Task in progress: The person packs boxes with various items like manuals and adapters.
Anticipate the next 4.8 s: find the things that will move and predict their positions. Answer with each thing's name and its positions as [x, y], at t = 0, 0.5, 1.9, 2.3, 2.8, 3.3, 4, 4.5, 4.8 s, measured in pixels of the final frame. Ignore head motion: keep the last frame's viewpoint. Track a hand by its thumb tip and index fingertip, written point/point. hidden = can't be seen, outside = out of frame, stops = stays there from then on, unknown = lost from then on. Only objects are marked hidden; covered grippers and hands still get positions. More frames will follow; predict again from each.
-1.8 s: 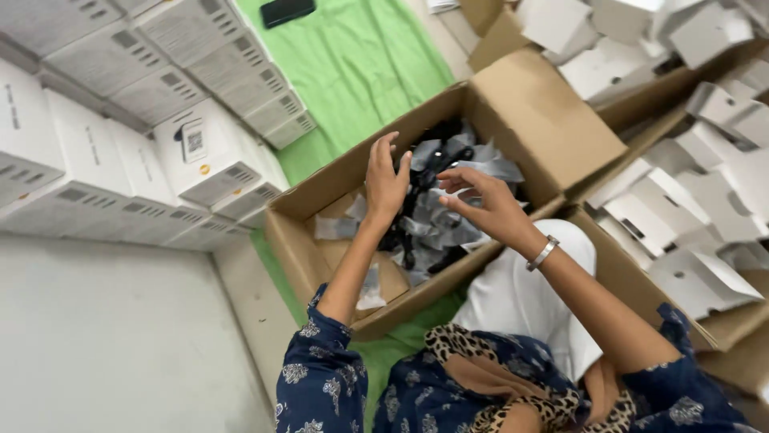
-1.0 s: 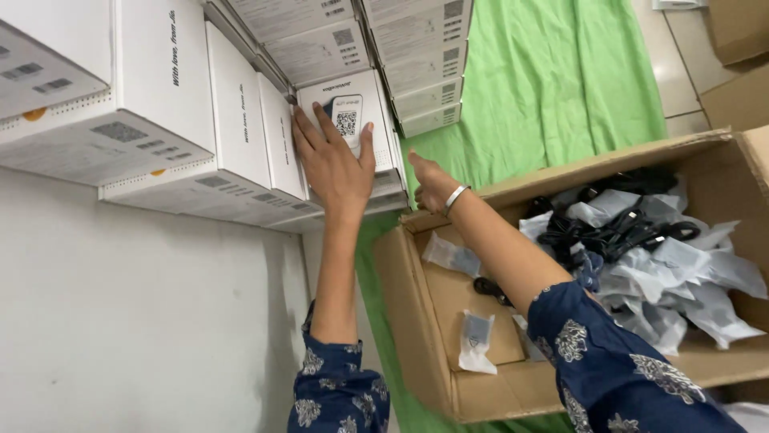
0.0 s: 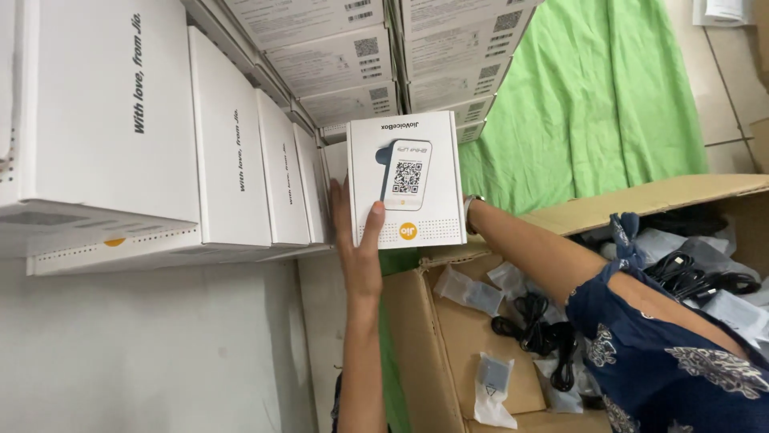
white JioVoiceBox product box: [406, 180] [404, 172] [543, 152] outside outside outside outside outside outside
white JioVoiceBox product box: hidden hidden [442, 115] outside outside outside stops
white JioVoiceBox product box: [359, 200] [337, 179] hidden hidden hidden outside stops
left hand: [382, 207]/[354, 181] [346, 247]/[346, 236] [460, 183]/[466, 159] outside outside outside outside outside outside
right hand: [431, 167]/[419, 177] [427, 175]/[408, 182] [563, 158]/[525, 156] outside outside outside unknown

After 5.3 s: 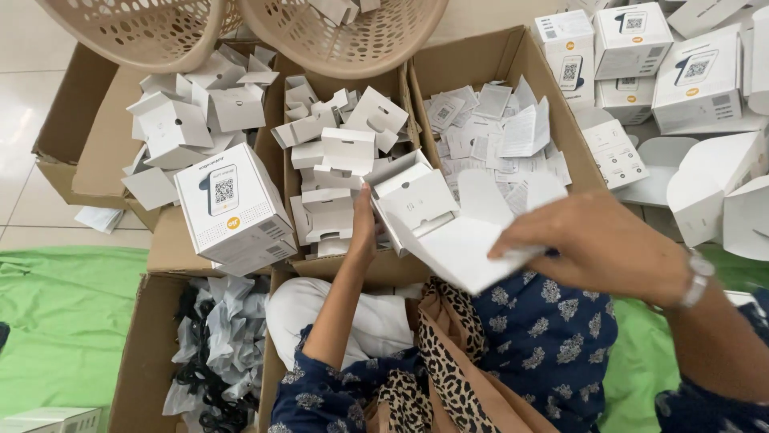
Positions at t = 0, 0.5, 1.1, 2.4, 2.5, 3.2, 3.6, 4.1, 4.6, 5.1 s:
white JioVoiceBox product box: [421, 210] [415, 212] [419, 225] [394, 222] [404, 219] [407, 220] [409, 215] [405, 215] [421, 211] [415, 219]
large white cardboard insert: [418, 202] [407, 204] [407, 162] hidden hidden hidden hidden hidden hidden hidden
black cable and wrapped adapter: hidden hidden [401, 214] [401, 214] [401, 214] [399, 218] [398, 215] [403, 195] [257, 314] hidden
left hand: [366, 187]/[374, 192] [364, 186]/[370, 185] [362, 199]/[376, 205] [357, 207]/[351, 197] [358, 207]/[353, 198] [362, 208]/[359, 200] [377, 213]/[359, 200] [377, 212]/[360, 196] [386, 210]/[365, 196] [388, 219]/[367, 195]
right hand: [520, 249]/[496, 248] [435, 218]/[403, 180] [419, 201]/[417, 135] unknown

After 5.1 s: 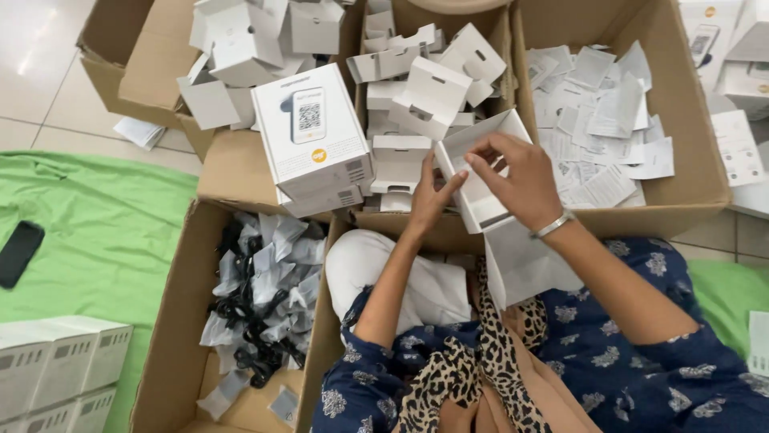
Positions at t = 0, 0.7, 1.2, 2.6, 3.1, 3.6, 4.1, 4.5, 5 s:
white JioVoiceBox product box: [489, 180] [499, 193] [490, 181] [499, 187] [509, 191] [505, 189] [504, 189] [501, 190] [520, 136]
small white cardboard insert: [487, 192] [492, 151] hidden hidden hidden hidden hidden hidden hidden
small white paper slip: hidden hidden hidden [528, 194] [554, 175] hidden hidden hidden hidden
white Jio manual: hidden [502, 184] [502, 184] [502, 184] [502, 184] [492, 188] [489, 189] [503, 187] [612, 104]
left hand: [460, 175]/[436, 145] [451, 173]/[434, 143] [443, 169]/[430, 142] [466, 176]/[440, 138] [476, 178]/[446, 133] [473, 181]/[446, 138] [471, 182]/[447, 143] [465, 178]/[442, 141] [474, 142]/[435, 106]
right hand: [467, 165]/[468, 155] [521, 135]/[507, 119] unknown

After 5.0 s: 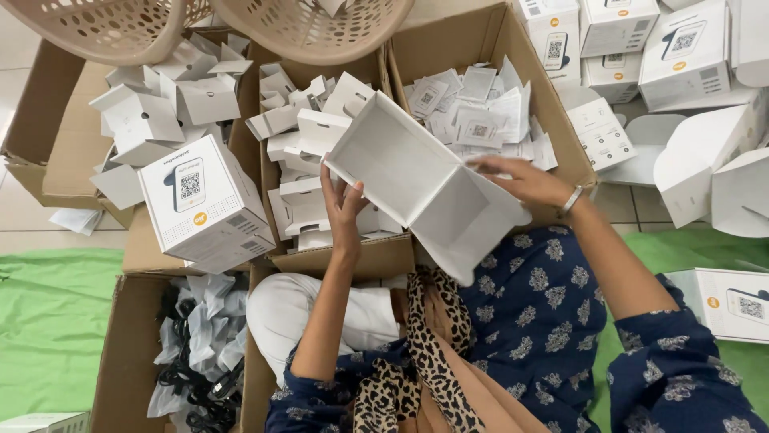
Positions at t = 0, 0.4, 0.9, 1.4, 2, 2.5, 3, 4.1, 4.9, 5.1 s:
white JioVoiceBox product box: [406, 171] [416, 201] [404, 173] [442, 185] outside hidden hidden hidden hidden hidden
white JioVoiceBox product box: [202, 198] [202, 198] [202, 198] [202, 198] [202, 198] [202, 198] [235, 188] [405, 199] [454, 180] [438, 187]
left hand: [359, 185]/[328, 159] [362, 187]/[328, 162] [375, 193]/[377, 187] [420, 185]/[398, 162] [627, 166]/[613, 141] [438, 172]/[416, 141] [220, 198]/[180, 199] [374, 183]/[356, 187] [435, 184]/[452, 160] [442, 198]/[449, 174]
right hand: [485, 178]/[480, 153] [515, 174]/[475, 169] [440, 196]/[444, 167] [471, 222]/[484, 173] outside [472, 177]/[465, 152] [288, 187]/[287, 185] [425, 221]/[439, 158] [432, 206]/[464, 160] [462, 171]/[471, 164]

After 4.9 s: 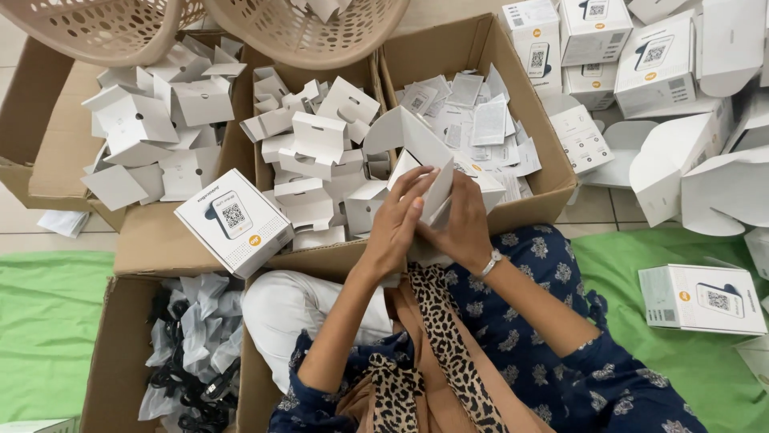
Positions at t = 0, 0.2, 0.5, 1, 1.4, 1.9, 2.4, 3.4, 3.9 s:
white JioVoiceBox product box: [439, 192] [423, 199] [443, 213] [419, 216] [409, 216] [403, 228] stops
large white cardboard insert: hidden hidden [421, 210] [421, 210] [391, 207] [375, 206] [306, 184] [145, 148] hidden
left hand: [419, 197]/[436, 174] [427, 211]/[434, 187] [451, 242]/[438, 213] [436, 272]/[417, 254] [413, 239]/[402, 230] [367, 204]/[367, 181] [321, 190]/[326, 160] [289, 188]/[301, 171] [288, 189]/[301, 165]
right hand: [417, 217]/[448, 173] [447, 183]/[456, 176] [480, 171]/[477, 165] [488, 78]/[517, 46] [417, 239]/[398, 187] [417, 232]/[389, 176] [368, 212]/[348, 151] [256, 182]/[211, 163] unknown

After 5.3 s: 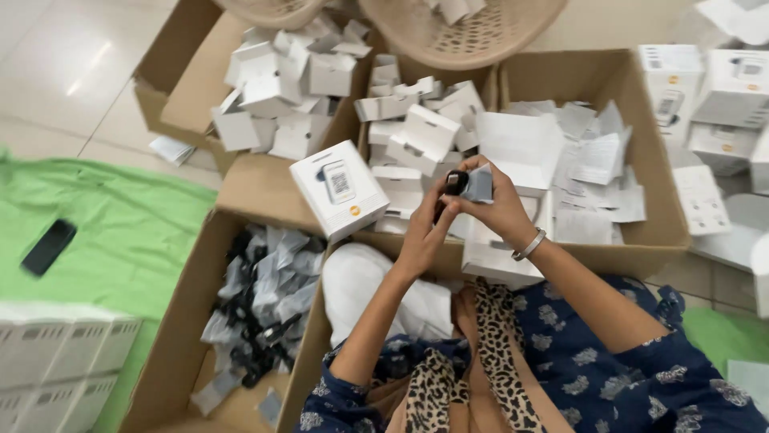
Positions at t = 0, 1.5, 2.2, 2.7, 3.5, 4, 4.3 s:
white JioVoiceBox product box: [507, 229] [507, 229] [507, 229] [507, 229] [518, 230] [525, 226] [525, 227]
small white cardboard insert: [495, 241] [517, 217] [528, 38] [494, 9] [510, 16] stops
left hand: [454, 204]/[448, 173] [484, 238]/[494, 228] [488, 75]/[495, 63] [467, 57]/[469, 32] [502, 187]/[499, 189] [495, 176]/[495, 181] [495, 174]/[495, 175]
right hand: [447, 203]/[457, 177] [527, 258]/[518, 238] [523, 84]/[520, 70] [504, 64]/[501, 28] [501, 241]/[506, 214] [489, 261]/[493, 213] [491, 256]/[501, 214]

